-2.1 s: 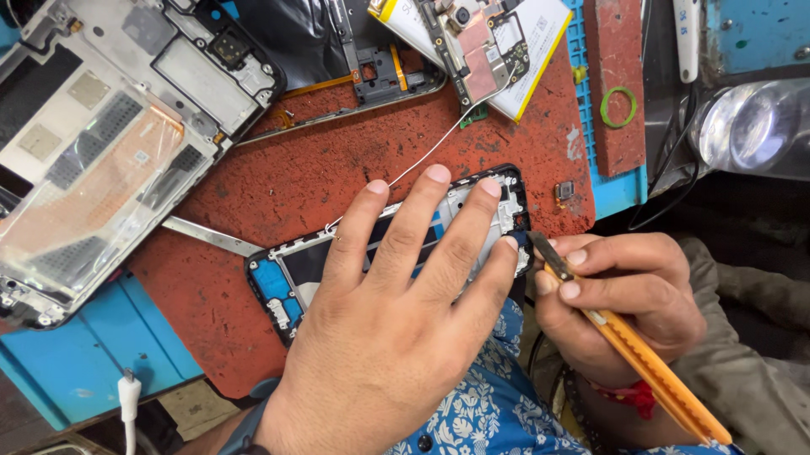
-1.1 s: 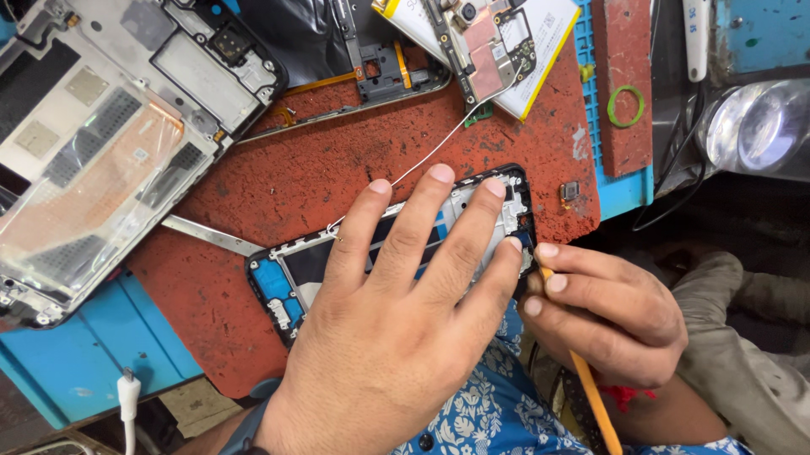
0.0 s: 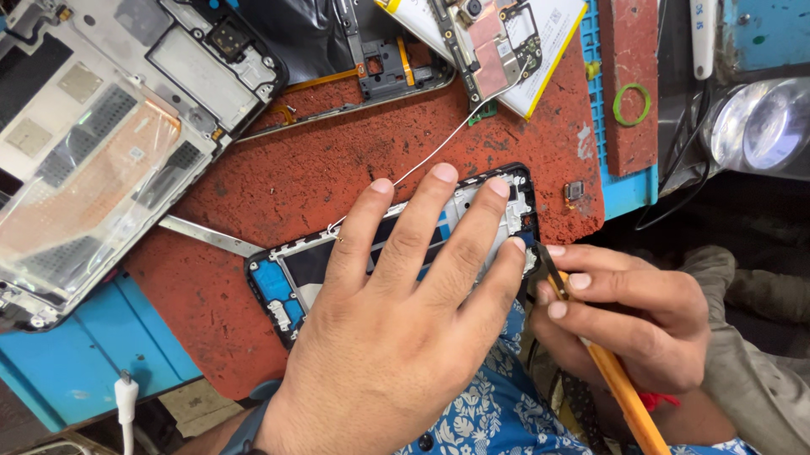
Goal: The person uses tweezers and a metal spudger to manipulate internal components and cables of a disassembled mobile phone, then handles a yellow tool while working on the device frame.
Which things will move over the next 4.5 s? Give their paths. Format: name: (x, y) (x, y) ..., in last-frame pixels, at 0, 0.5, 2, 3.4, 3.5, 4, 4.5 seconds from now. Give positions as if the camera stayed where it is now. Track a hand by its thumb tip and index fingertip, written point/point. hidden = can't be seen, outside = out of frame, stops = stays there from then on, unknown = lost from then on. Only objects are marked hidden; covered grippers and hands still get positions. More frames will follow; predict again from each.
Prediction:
yellow utility knife: (605, 361) (599, 364) (585, 355) (583, 363) (583, 363) (617, 358) (588, 362)
right hand: (525, 300)/(562, 299) (522, 300)/(560, 301) (521, 283)/(555, 300) (517, 298)/(552, 304) (516, 298)/(553, 305) (539, 285)/(574, 298) (519, 297)/(555, 305)

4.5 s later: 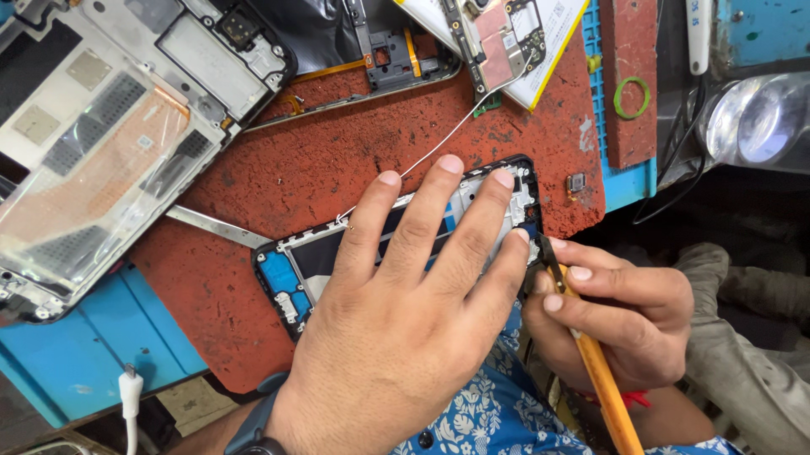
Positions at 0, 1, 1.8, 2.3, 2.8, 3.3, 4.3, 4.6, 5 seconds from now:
yellow utility knife: (591, 351) (622, 342) (566, 347) (599, 349) (588, 350) (589, 346) (603, 347) (597, 349) (582, 349)
right hand: (521, 288)/(558, 295) (543, 276)/(579, 285) (516, 281)/(533, 295) (532, 281)/(567, 293) (524, 284)/(552, 291) (526, 281)/(552, 291) (530, 278)/(566, 286) (525, 285)/(560, 286) (516, 291)/(545, 288)

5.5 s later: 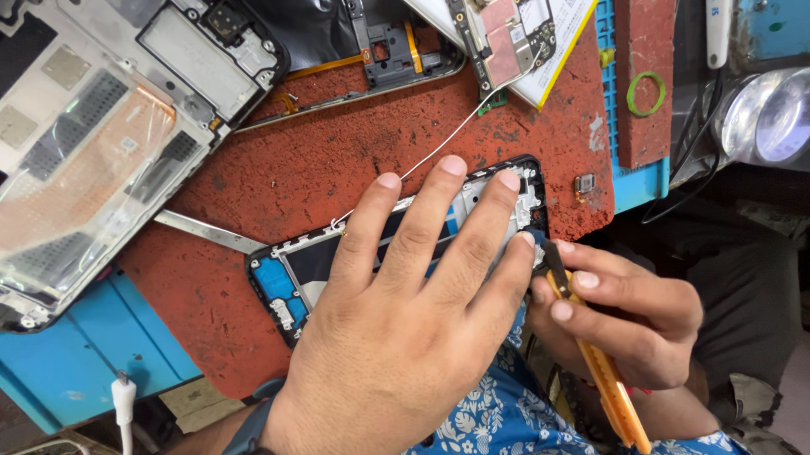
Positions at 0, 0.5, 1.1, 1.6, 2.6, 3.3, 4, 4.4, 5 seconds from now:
yellow utility knife: (595, 353) (568, 346) (600, 350) (602, 361) (666, 331) (652, 331) (735, 381) (685, 251) (647, 226)
phone midframe with blue strips: (397, 253) (397, 249) (400, 248) (406, 255) (416, 268) (415, 268) (424, 282) (424, 289) (413, 268)
small blue adhesive film: hidden hidden hidden (542, 246) (534, 248) (528, 252) (516, 259) (509, 263) (509, 263)
left hand: (508, 301)/(513, 244) (507, 292)/(511, 240) (507, 294)/(514, 240) (498, 310)/(518, 246) (532, 337)/(523, 272) (534, 339)/(524, 271) (536, 338)/(534, 274) (515, 399)/(518, 354) (480, 363)/(476, 319)
right hand: (526, 294)/(562, 296) (522, 306)/(530, 304) (536, 278)/(560, 297) (529, 291)/(551, 301) (560, 278)/(608, 277) (548, 283)/(595, 286) (645, 322)/(671, 314) (651, 227)/(662, 205) (603, 221)/(615, 181)

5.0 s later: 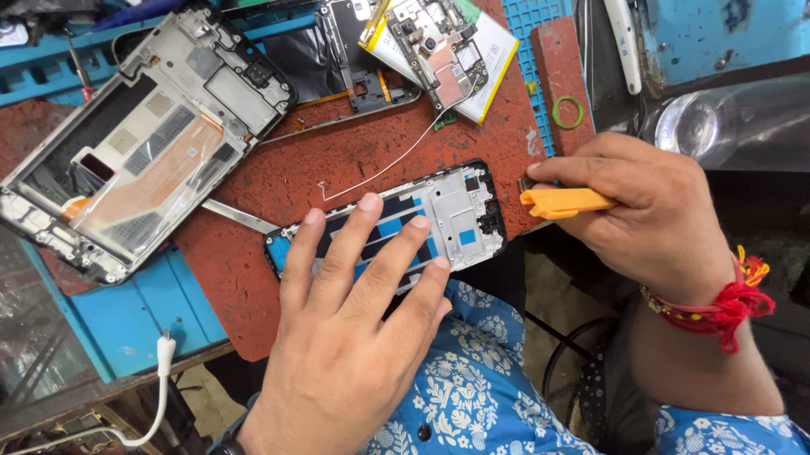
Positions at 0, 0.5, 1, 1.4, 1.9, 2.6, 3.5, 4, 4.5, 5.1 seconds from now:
yellow utility knife: (572, 202) (549, 252) (543, 256) (556, 247) (531, 297) (597, 251) (600, 275) (634, 218) (601, 212) (552, 296)
phone midframe with blue strips: (386, 234) (383, 234) (384, 232) (385, 236) (386, 236) (391, 254) (407, 294) (401, 285) (404, 258) (178, 328)
small square earpiece speaker: (525, 185) (494, 224) (490, 222) (493, 222) (494, 226) (480, 232) stops
left hand: (445, 311)/(435, 269) (452, 302)/(447, 256) (447, 283)/(468, 230) (453, 276)/(474, 225) (453, 276)/(476, 223) (476, 270)/(474, 242) (503, 304)/(477, 315) (482, 300)/(457, 316) (474, 292)/(471, 254) (252, 369)/(175, 331)
right hand: (541, 204)/(540, 169) (506, 231)/(509, 208) (508, 233)/(503, 206) (512, 233)/(509, 204) (510, 242)/(509, 224) (526, 244)/(529, 200) (522, 268)/(521, 236) (558, 249)/(526, 245) (525, 235)/(509, 224) (496, 257)/(508, 230)

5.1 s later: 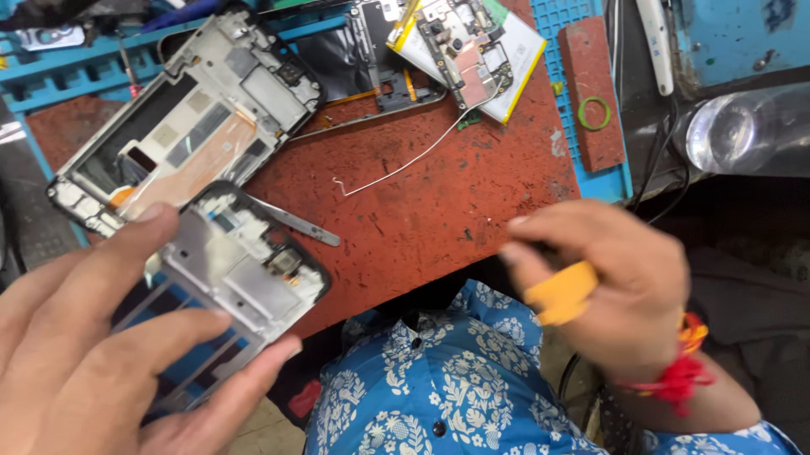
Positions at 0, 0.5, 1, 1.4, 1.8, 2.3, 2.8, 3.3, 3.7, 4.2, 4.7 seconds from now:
yellow utility knife: (564, 291) (690, 191) (689, 293) (672, 299) (609, 350) (519, 322) (590, 302) (526, 117) outside outside (643, 7)
phone midframe with blue strips: (202, 310) (348, 312) (396, 230) (392, 230) (388, 242) (384, 251) (385, 252) (383, 257) (370, 292) (371, 291) (361, 301)
metal tweezers: (289, 219) (289, 219) (289, 219) (289, 219) (289, 219) (289, 219) (289, 219) (289, 219) (289, 219) (289, 219) (270, 194)
left hand: (270, 352)/(200, 311) (404, 358)/(386, 302) (450, 269)/(471, 216) (463, 296)/(472, 192) (417, 334)/(396, 256) (365, 352)/(319, 276) (331, 346)/(279, 259) (340, 351)/(303, 277) (331, 382)/(279, 306) (326, 375)/(279, 300) (322, 372)/(289, 305)
right hand: (509, 252)/(522, 225) (636, 209)/(551, 212) (585, 263)/(609, 254) (558, 259)/(589, 251) (529, 257)/(524, 240) (469, 262)/(452, 232) (497, 222)/(512, 200) (484, 171)/(488, 152) (559, 1)/outside (502, 77)/(511, 52) (267, 220)/(289, 205)

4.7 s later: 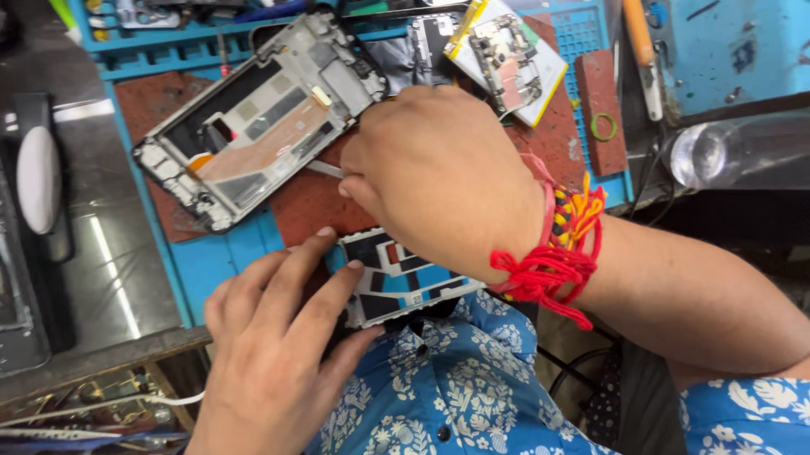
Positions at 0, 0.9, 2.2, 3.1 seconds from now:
phone midframe with blue strips: (411, 272) (441, 228) (457, 211) (473, 213)
metal tweezers: (332, 171) (789, 171) (557, 287) (709, 232)
left hand: (367, 339)/(351, 267) (439, 317)/(427, 244) (511, 218)/(504, 192) (440, 148)/(456, 109)
right hand: (343, 186)/(360, 176) (736, 278)/(716, 257) (542, 291)/(565, 279) (703, 234)/(690, 201)

